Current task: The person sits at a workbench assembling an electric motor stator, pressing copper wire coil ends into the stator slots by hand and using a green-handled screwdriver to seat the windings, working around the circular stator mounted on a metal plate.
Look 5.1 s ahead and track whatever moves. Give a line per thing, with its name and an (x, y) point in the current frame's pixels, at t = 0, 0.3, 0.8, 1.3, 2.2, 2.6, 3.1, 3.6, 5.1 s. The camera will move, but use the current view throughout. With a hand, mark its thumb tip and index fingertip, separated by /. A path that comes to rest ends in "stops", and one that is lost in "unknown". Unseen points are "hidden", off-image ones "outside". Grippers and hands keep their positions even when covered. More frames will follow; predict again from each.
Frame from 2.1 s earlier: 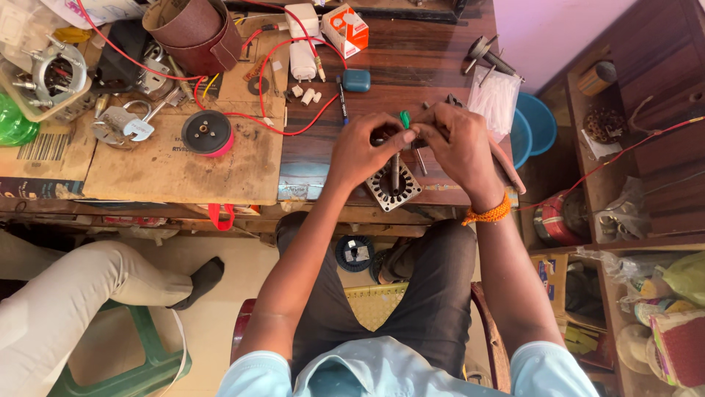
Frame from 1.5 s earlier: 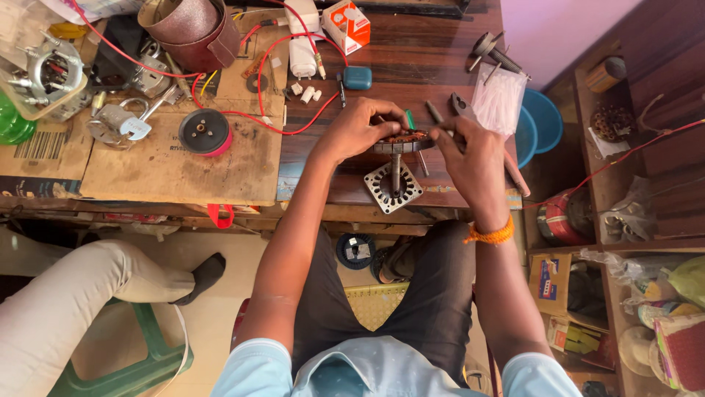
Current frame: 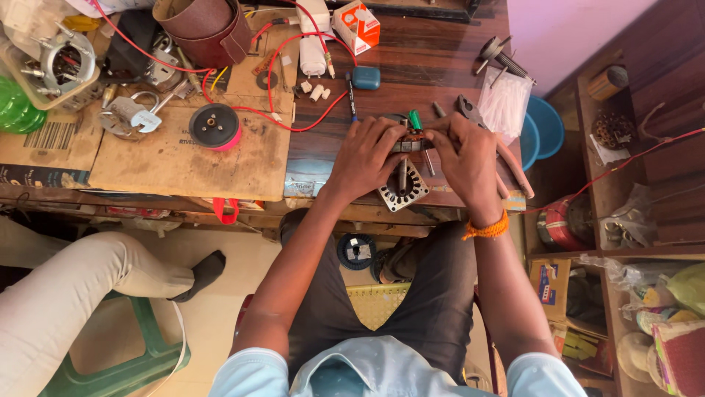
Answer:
left hand: (403, 155)/(402, 130) (412, 154)/(402, 131) (411, 129)/(416, 126) (414, 159)/(405, 133) (408, 156)/(404, 132) (414, 153)/(405, 131) (412, 129)/(421, 127) (410, 158)/(407, 133) (415, 137)/(404, 120)
right hand: (431, 132)/(433, 130) (425, 105)/(430, 102) (413, 142)/(420, 136) (414, 185)/(416, 181) (432, 140)/(435, 134) (426, 115)/(431, 111) (417, 139)/(424, 133) (407, 184)/(407, 179) (420, 111)/(418, 103)

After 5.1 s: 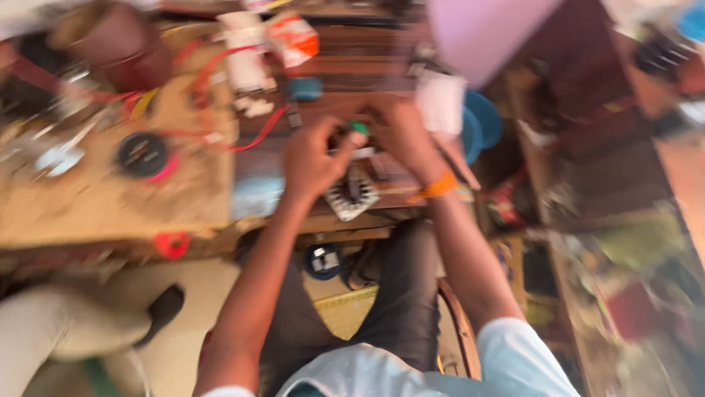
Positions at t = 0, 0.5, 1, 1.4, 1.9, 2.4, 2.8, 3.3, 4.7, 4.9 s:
round stator with copper windings: (357, 143) (313, 160) (348, 151) (348, 153) (350, 153) (346, 156) (354, 150) (350, 152) stops
left hand: (360, 144)/(348, 127) (308, 145)/(311, 144) (340, 145)/(343, 142) (342, 148)/(343, 140) (353, 167)/(338, 143) (352, 166)/(336, 142) (357, 138)/(350, 125) (339, 146)/(343, 144) (348, 168)/(338, 142) (349, 167)/(338, 142)
right hand: (362, 118)/(360, 109) (322, 154)/(327, 142) (344, 167)/(352, 162) (344, 182)/(347, 178) (387, 180)/(387, 176) (369, 141)/(372, 140) (356, 123)/(363, 119) (344, 178)/(346, 173) (369, 151)/(372, 150) (363, 141)/(366, 138)

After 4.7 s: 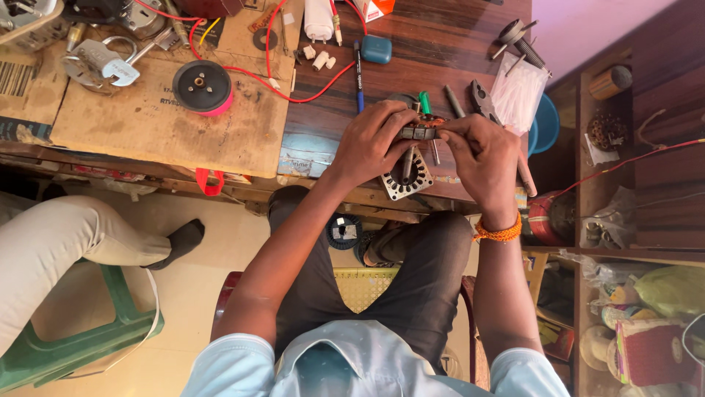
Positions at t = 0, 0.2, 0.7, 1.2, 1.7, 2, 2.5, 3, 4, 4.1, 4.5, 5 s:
left hand: (413, 143)/(413, 113) (414, 143)/(413, 113) (413, 142)/(412, 115) (434, 129)/(417, 103) (420, 119)/(423, 113) (415, 120)/(422, 114) (427, 146)/(415, 115) (421, 143)/(411, 115) (417, 117)/(424, 115) (413, 119)/(420, 115) (414, 146)/(422, 116) (418, 144)/(416, 116)
right hand: (444, 130)/(447, 129) (440, 118)/(444, 115) (443, 119)/(445, 113) (439, 89)/(447, 86) (420, 143)/(426, 136) (414, 150)/(418, 143) (437, 173)/(436, 169) (453, 138)/(456, 137) (424, 129)/(430, 123) (411, 141)/(419, 136) (407, 175)/(410, 172) (460, 147)/(460, 144)

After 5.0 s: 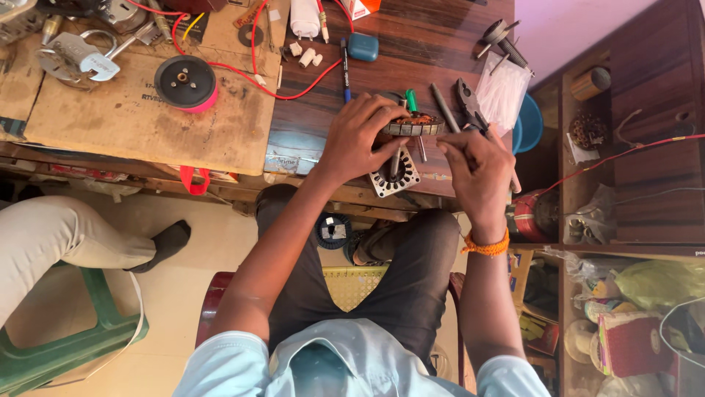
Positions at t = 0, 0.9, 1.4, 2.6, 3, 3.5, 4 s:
left hand: (405, 141)/(403, 113) (410, 131)/(398, 112) (409, 113)/(410, 110) (403, 118)/(409, 108) (407, 143)/(413, 115) (399, 140)/(406, 115) (418, 127)/(410, 89)
right hand: (446, 144)/(446, 141) (423, 98)/(427, 95) (421, 101)/(431, 99) (397, 173)/(392, 165) (427, 182)/(426, 174) (438, 119)/(439, 117) (424, 93)/(428, 90)

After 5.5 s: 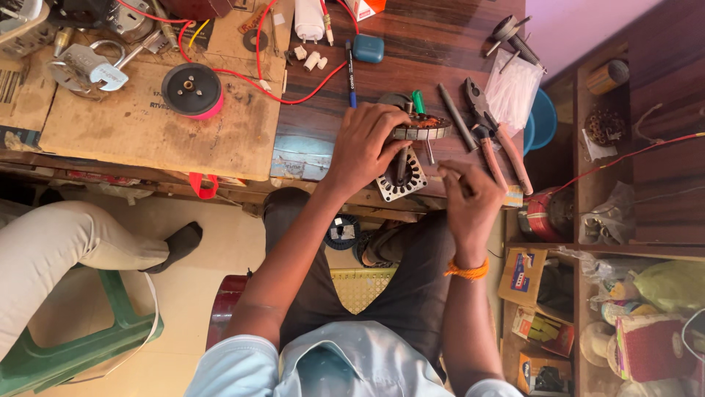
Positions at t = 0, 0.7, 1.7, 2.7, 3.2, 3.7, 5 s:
left hand: (408, 142)/(406, 117) (409, 143)/(406, 119) (407, 121)/(414, 115) (410, 145)/(415, 111) (411, 145)/(412, 115) (423, 110)/(432, 100) (411, 146)/(410, 115)
right hand: (444, 171)/(444, 163) (440, 96)/(442, 91) (408, 141)/(414, 133) (445, 154)/(445, 148) (439, 99)/(441, 94) (436, 101)/(444, 100) (448, 146)/(448, 142)

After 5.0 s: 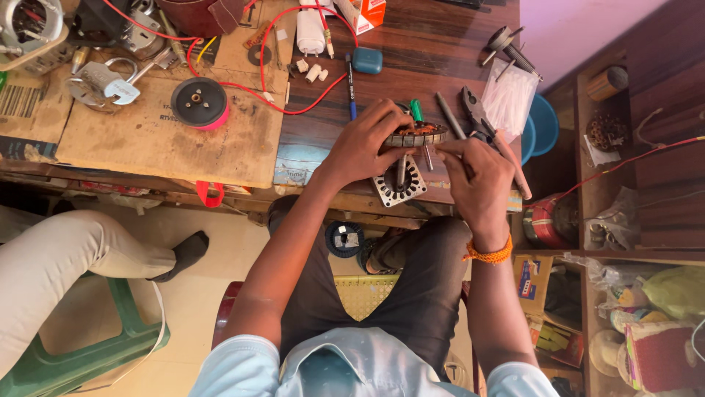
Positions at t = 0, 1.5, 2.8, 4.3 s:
left hand: (411, 153)/(408, 122) (423, 116)/(420, 107) (407, 128)/(412, 127) (404, 153)/(413, 127)
right hand: (446, 152)/(446, 148) (432, 108)/(440, 104) (443, 142)/(449, 137) (435, 182)/(434, 174)

